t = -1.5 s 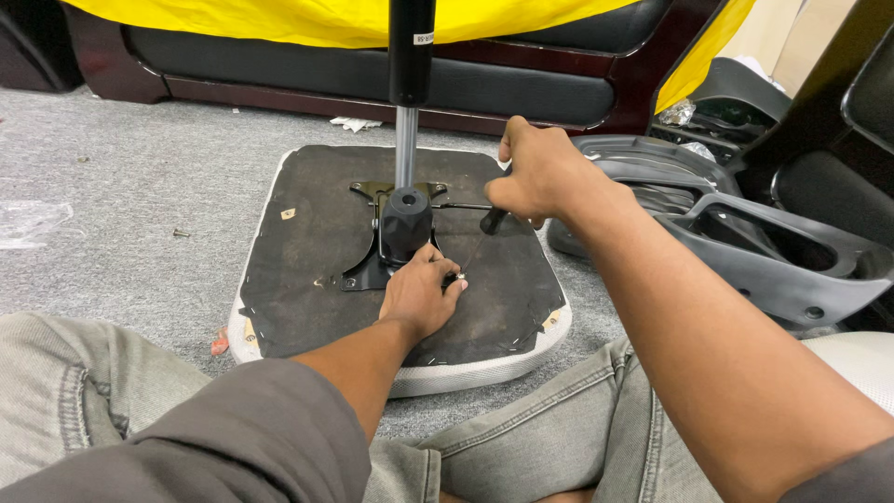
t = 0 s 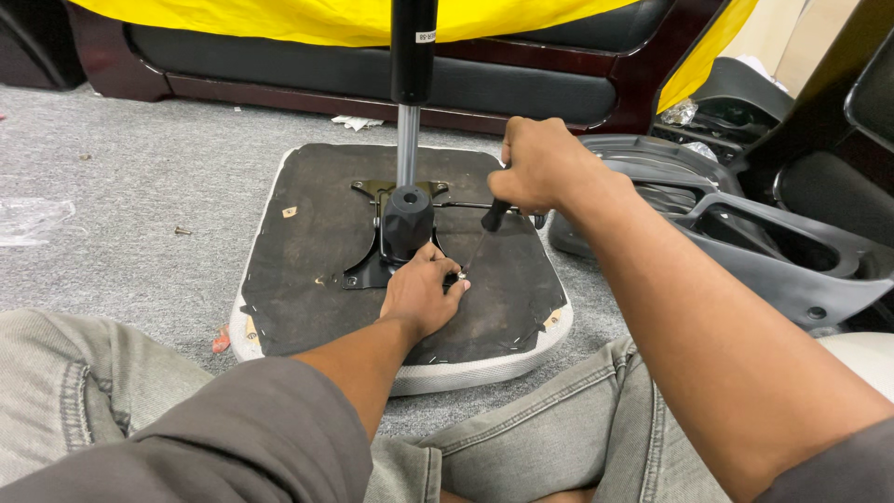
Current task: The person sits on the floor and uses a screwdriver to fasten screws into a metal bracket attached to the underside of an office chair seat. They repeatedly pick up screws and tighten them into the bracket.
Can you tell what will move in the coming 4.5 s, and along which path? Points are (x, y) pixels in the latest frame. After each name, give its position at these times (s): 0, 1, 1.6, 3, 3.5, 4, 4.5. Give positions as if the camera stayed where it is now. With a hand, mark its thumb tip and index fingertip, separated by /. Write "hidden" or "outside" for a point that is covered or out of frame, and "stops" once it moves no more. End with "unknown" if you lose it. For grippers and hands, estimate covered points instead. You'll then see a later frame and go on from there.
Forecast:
right hand: (501, 177)/(516, 161) (481, 188)/(510, 165) (486, 186)/(512, 166) (507, 194)/(511, 163) (489, 189)/(512, 148) (487, 181)/(518, 177) (508, 199)/(513, 160)

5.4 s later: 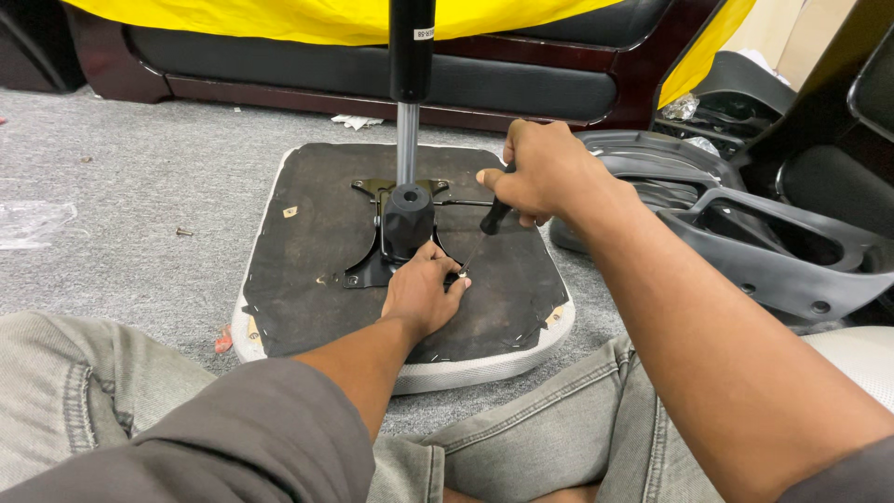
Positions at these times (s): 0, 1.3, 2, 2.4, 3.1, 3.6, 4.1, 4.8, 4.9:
right hand: (487, 180)/(517, 165) (486, 190)/(513, 166) (485, 187)/(520, 171) (491, 194)/(512, 170) (509, 192)/(509, 172) (486, 191)/(510, 172) (504, 192)/(510, 168) (503, 191)/(507, 159) (486, 185)/(512, 160)

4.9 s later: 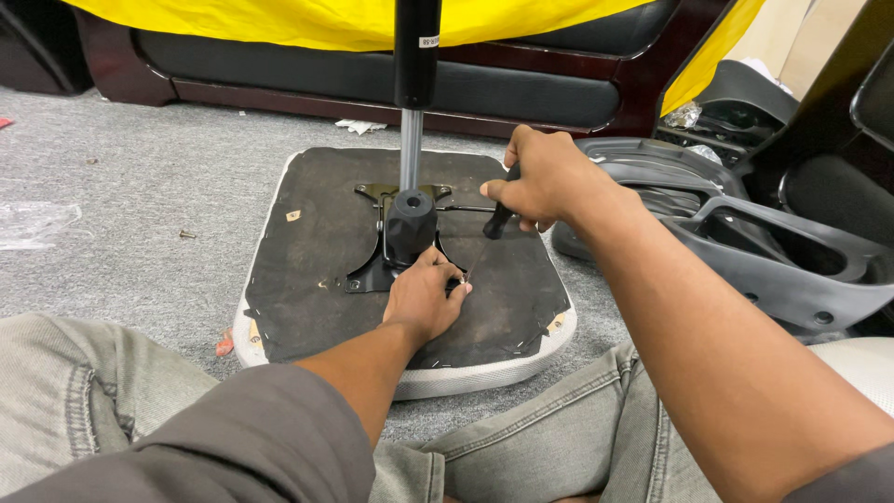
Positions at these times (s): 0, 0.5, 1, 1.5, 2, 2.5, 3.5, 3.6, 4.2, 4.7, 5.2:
right hand: (489, 192)/(516, 166) (509, 196)/(510, 169) (490, 191)/(515, 172) (502, 193)/(512, 163) (499, 190)/(521, 171) (494, 193)/(517, 168) (491, 192)/(512, 176) (506, 200)/(505, 174) (500, 198)/(501, 171) (501, 194)/(501, 171) (482, 189)/(510, 179)

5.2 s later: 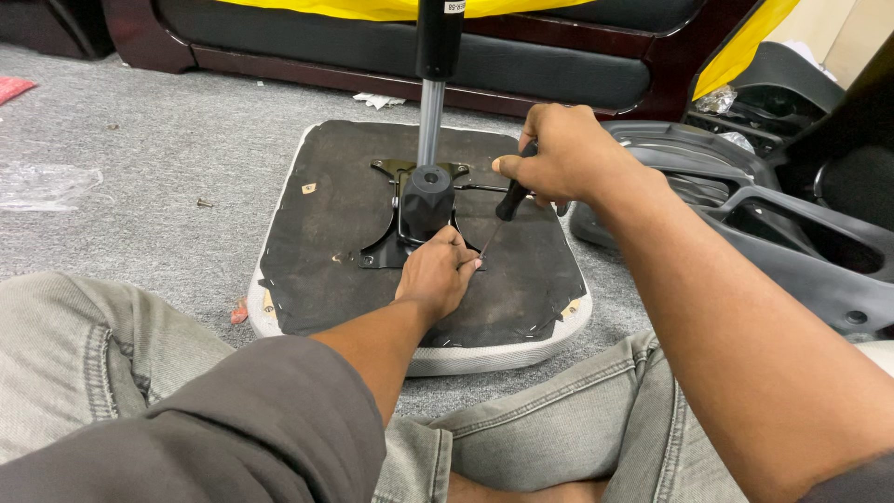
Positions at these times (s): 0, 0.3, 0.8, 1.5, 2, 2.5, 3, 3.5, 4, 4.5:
right hand: (506, 169)/(534, 160) (522, 177)/(529, 148) (515, 178)/(537, 171) (513, 180)/(527, 167) (518, 162)/(546, 181) (515, 175)/(537, 156) (526, 178)/(532, 146) (517, 179)/(532, 162) (517, 175)/(519, 160) (517, 176)/(520, 161)

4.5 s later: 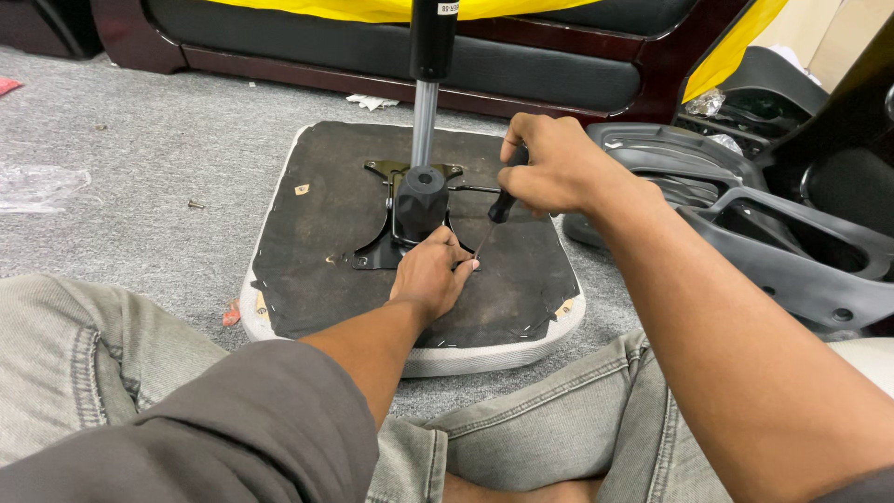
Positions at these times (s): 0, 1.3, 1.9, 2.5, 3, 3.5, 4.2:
black-handled screwdriver: (501, 207) (508, 205) (503, 207) (503, 208) (504, 209) (540, 225) (552, 293)
right hand: (513, 178)/(515, 163) (509, 169)/(530, 169) (512, 184)/(517, 166) (514, 182)/(524, 178) (504, 177)/(531, 188) (557, 202)/(561, 207) (558, 312)/(568, 309)

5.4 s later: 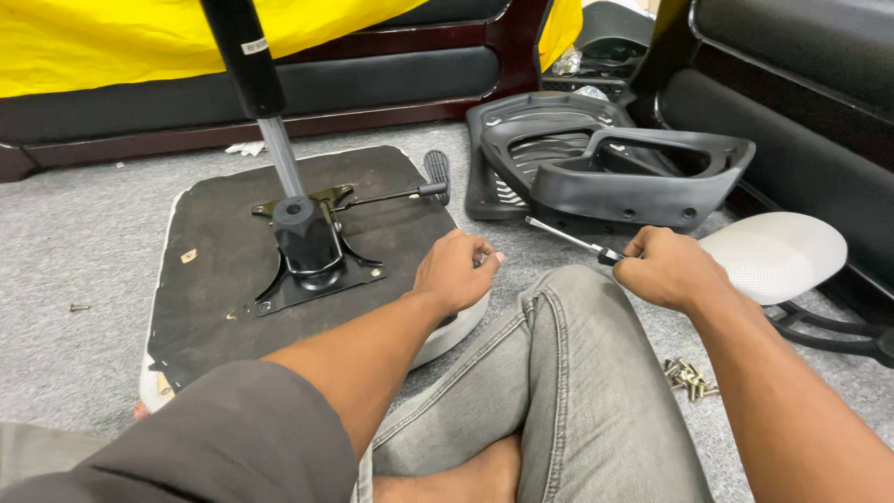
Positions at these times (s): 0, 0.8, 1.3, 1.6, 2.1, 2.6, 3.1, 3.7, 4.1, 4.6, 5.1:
black-handled screwdriver: (610, 257) (735, 310) (720, 340) (702, 347) (702, 348) (694, 347) (708, 328) (724, 284) (721, 278) (669, 240) (556, 212)
small metal screw: hidden hidden hidden hidden hidden hidden (686, 366) (679, 296) (681, 288) (579, 235) (458, 237)
left hand: (499, 258)/(491, 257) (661, 265)/(653, 254) (677, 302)/(670, 286) (669, 300)/(668, 285) (665, 298)/(670, 285) (664, 297)/(668, 283) (661, 300)/(668, 286) (674, 306)/(678, 292) (677, 295)/(678, 284) (583, 242)/(571, 234) (460, 242)/(449, 240)
right hand: (630, 275)/(635, 265) (713, 327)/(731, 332) (697, 376)/(705, 364) (682, 379)/(686, 369) (684, 375)/(693, 374) (679, 378)/(686, 373) (678, 350)/(694, 364) (691, 296)/(683, 305) (696, 289)/(690, 299) (666, 240)/(653, 262) (559, 222)/(543, 235)

